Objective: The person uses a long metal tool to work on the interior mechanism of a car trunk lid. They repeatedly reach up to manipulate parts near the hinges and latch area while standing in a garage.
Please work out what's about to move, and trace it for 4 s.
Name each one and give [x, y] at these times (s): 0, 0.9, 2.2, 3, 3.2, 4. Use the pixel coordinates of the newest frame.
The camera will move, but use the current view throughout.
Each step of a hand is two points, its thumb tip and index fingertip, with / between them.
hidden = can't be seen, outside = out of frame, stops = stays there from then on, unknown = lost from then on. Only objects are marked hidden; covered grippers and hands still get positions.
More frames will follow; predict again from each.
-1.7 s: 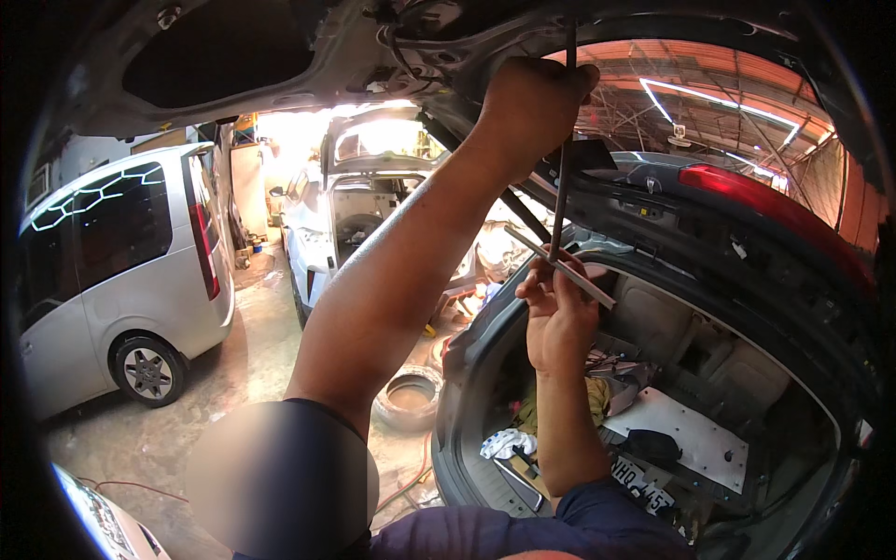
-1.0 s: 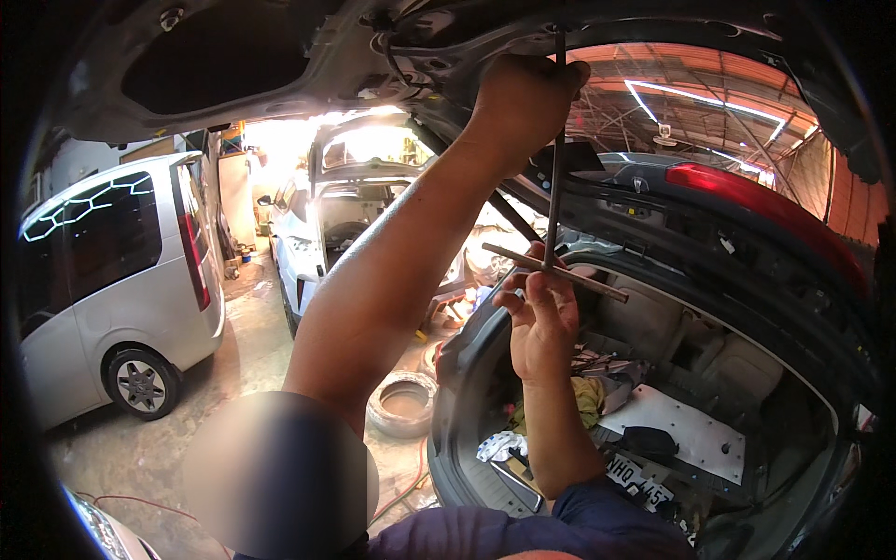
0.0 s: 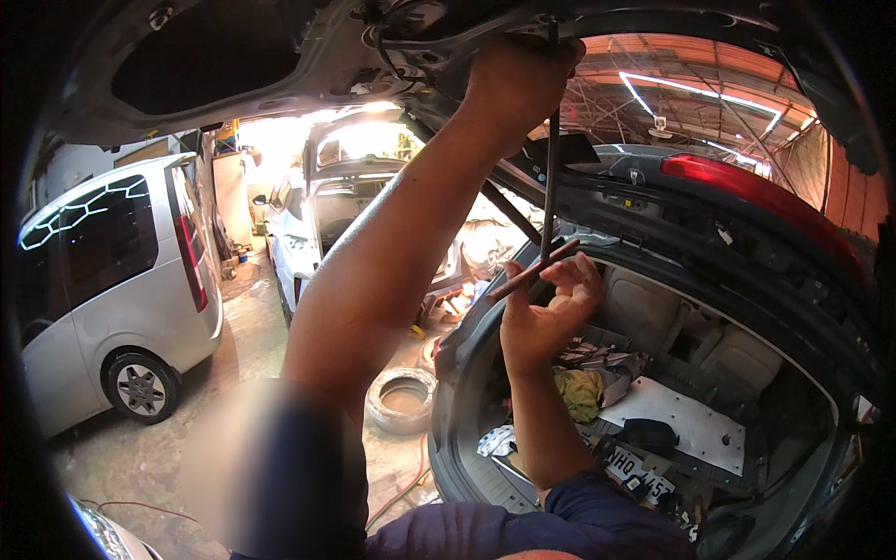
T-handle socket wrench: [552, 157] [548, 157] [547, 138] [436, 247] [421, 247] [407, 206]
left hand: [575, 56]/[560, 72] [573, 60]/[569, 91] [570, 55]/[558, 83] [442, 202]/[433, 215] [422, 197]/[417, 216] [410, 166]/[414, 166]
right hand: [523, 270]/[573, 259] [559, 261]/[530, 258] [532, 219]/[536, 197] [450, 319]/[447, 299] [430, 311]/[430, 294] [411, 256]/[411, 240]

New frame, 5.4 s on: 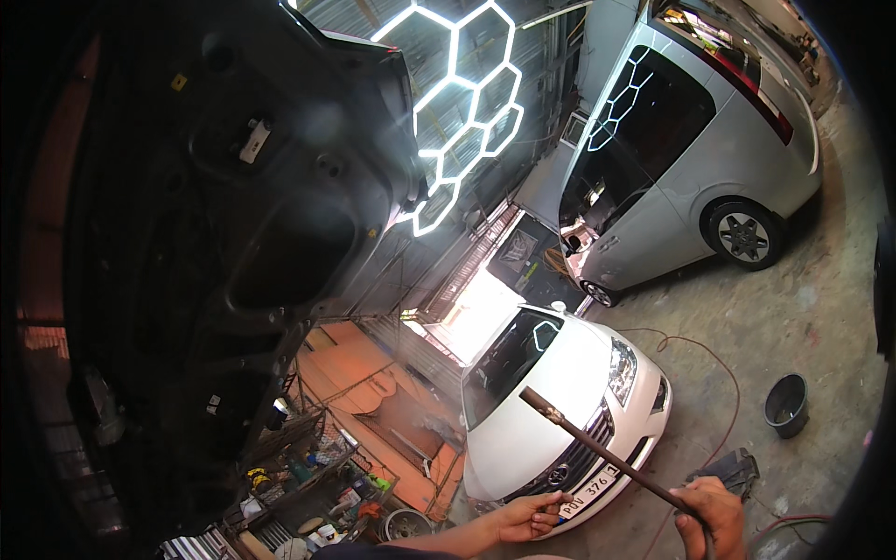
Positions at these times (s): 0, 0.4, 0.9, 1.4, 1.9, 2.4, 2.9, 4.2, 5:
T-handle socket wrench: [616, 462] [648, 446] [658, 457] [646, 444] [599, 458] [581, 371] [422, 154] [344, 57] [370, 86]
left hand: [557, 494]/[569, 501] [562, 506]/[579, 507] [568, 442]/[575, 449] [556, 353]/[574, 341] [507, 343]/[521, 334] [424, 193]/[458, 167] [255, 105]/[263, 54] [250, 52]/[256, 11] [258, 105]/[305, 74]
right hand: [688, 517]/[677, 494] [713, 513]/[708, 487] [725, 521]/[721, 494] [703, 536]/[709, 506] outside/[671, 540] [648, 558]/[686, 497] [681, 391]/[698, 258] [456, 124]/[385, 50] [498, 161]/[438, 96]

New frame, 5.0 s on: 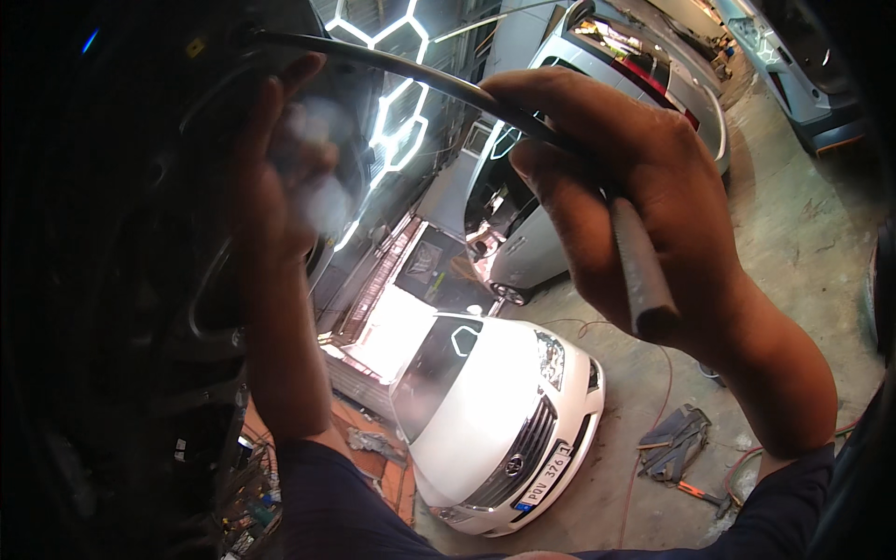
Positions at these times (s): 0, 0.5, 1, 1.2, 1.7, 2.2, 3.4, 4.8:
T-handle socket wrench: [455, 87] [444, 89] [452, 84] [454, 90] [446, 73] [435, 46] outside outside
left hand: [266, 89]/[308, 67] [234, 236]/[260, 212] [230, 279]/[251, 261] [234, 287]/[253, 269] unknown
right hand: [557, 158]/[511, 107] [538, 172]/[499, 123] [522, 178]/[485, 128] [516, 179]/[480, 129] [530, 164]/[496, 113] [542, 108]/[513, 81] [534, 7]/outside outside

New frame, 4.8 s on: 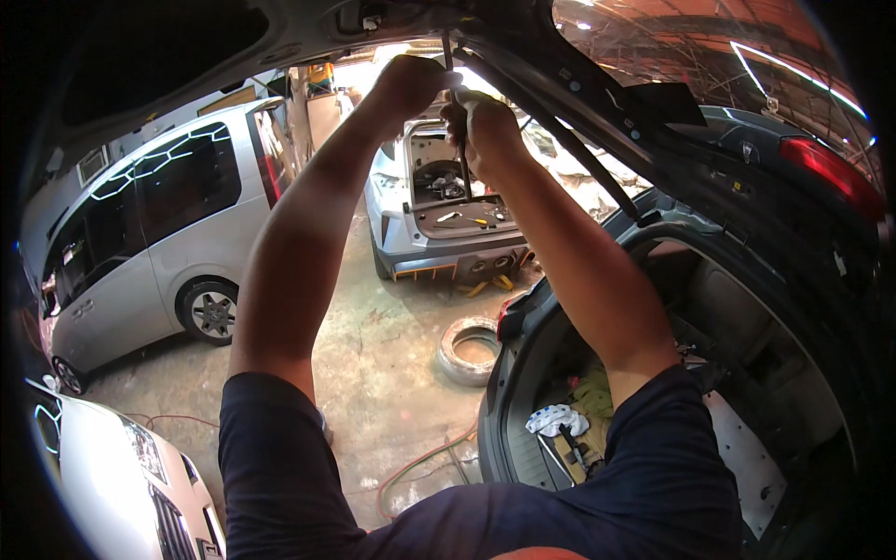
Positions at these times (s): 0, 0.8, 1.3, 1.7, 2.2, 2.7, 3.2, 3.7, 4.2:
T-handle socket wrench: [458, 123] [460, 126] [462, 123] [459, 126] [456, 122] [450, 119] [438, 125] [455, 133] [453, 138]
left hand: [463, 76]/[447, 95] [470, 73]/[458, 83] [470, 69]/[463, 78] [469, 79]/[463, 67] [456, 70]/[453, 76] [459, 60]/[449, 78] [461, 67]/[447, 77] [466, 65]/[445, 69] [463, 76]/[456, 92]
right hand: [458, 100]/[446, 101] [454, 92]/[445, 93] [461, 91]/[448, 91] [447, 90]/[445, 92] [447, 94]/[441, 97] [442, 92]/[433, 95] [465, 104]/[458, 94] [449, 214]/[472, 191] [471, 199]/[463, 197]

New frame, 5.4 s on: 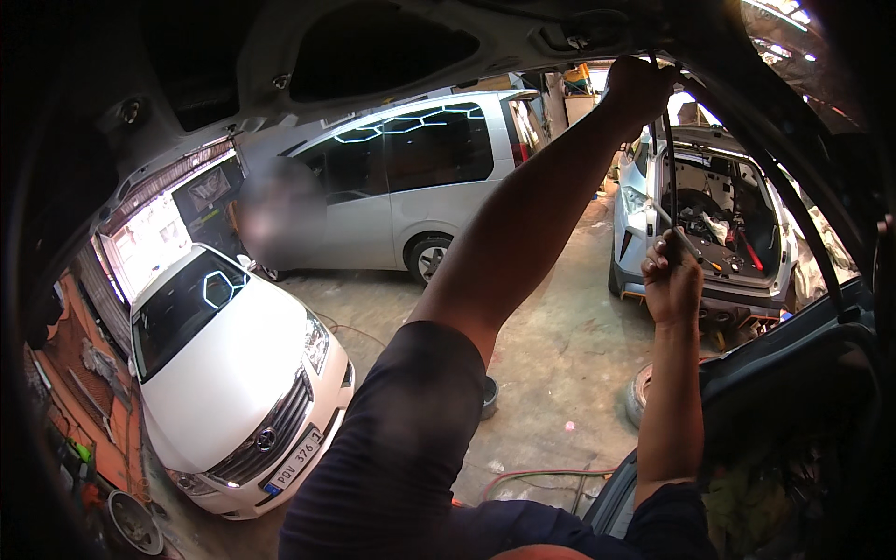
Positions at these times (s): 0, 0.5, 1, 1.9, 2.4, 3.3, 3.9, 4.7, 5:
T-handle socket wrench: [669, 151] [658, 148] [662, 146] [667, 155] [640, 226] [610, 176] [586, 170] [591, 171] [579, 171]
left hand: [669, 91]/[672, 85] [662, 77]/[656, 76] [661, 66]/[653, 61] [678, 110]/[667, 134] [663, 191]/[655, 201] [599, 90]/[609, 114] [614, 163]/[598, 200] [618, 137]/[600, 164] [602, 134]/[593, 162]
right hand: [676, 237]/[668, 230] [668, 230]/[658, 224] [667, 228]/[665, 219] [681, 196]/[673, 207] [640, 311]/[639, 310] [625, 266]/[631, 249] [582, 309]/[614, 273] [615, 284]/[590, 287] [613, 277]/[584, 291]

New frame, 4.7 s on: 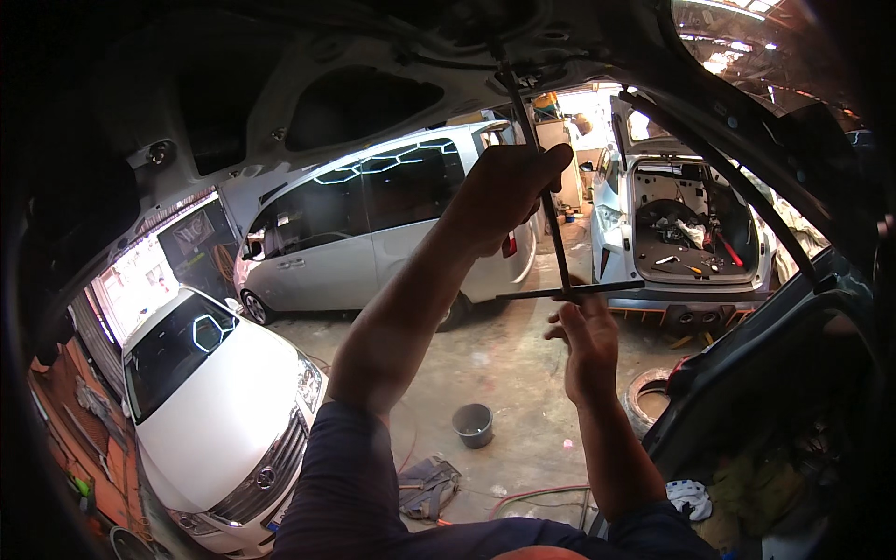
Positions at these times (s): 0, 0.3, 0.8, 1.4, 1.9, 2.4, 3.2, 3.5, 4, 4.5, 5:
T-handle socket wrench: [546, 193] [535, 195] [584, 178] [595, 184] [586, 179] [580, 182] [629, 190] [613, 184] stops
left hand: [566, 159]/[553, 186] [551, 159]/[547, 185] [566, 164]/[577, 159] [595, 144]/[579, 146] [596, 113]/[593, 90] [571, 110]/[581, 75] [596, 102]/[591, 94] [594, 100]/[584, 86] [593, 92]/[581, 77] [595, 94]/[583, 74] [598, 102]/[587, 79]
right hand: [581, 292]/[558, 297] [578, 285]/[553, 302] [637, 260]/[618, 263] [583, 177]/[572, 168] [573, 158]/[560, 161] [583, 144]/[575, 148] [587, 100]/[582, 99] [578, 103]/[579, 106] [565, 116]/[563, 123] [575, 115]/[568, 117] [564, 151]/[554, 136]

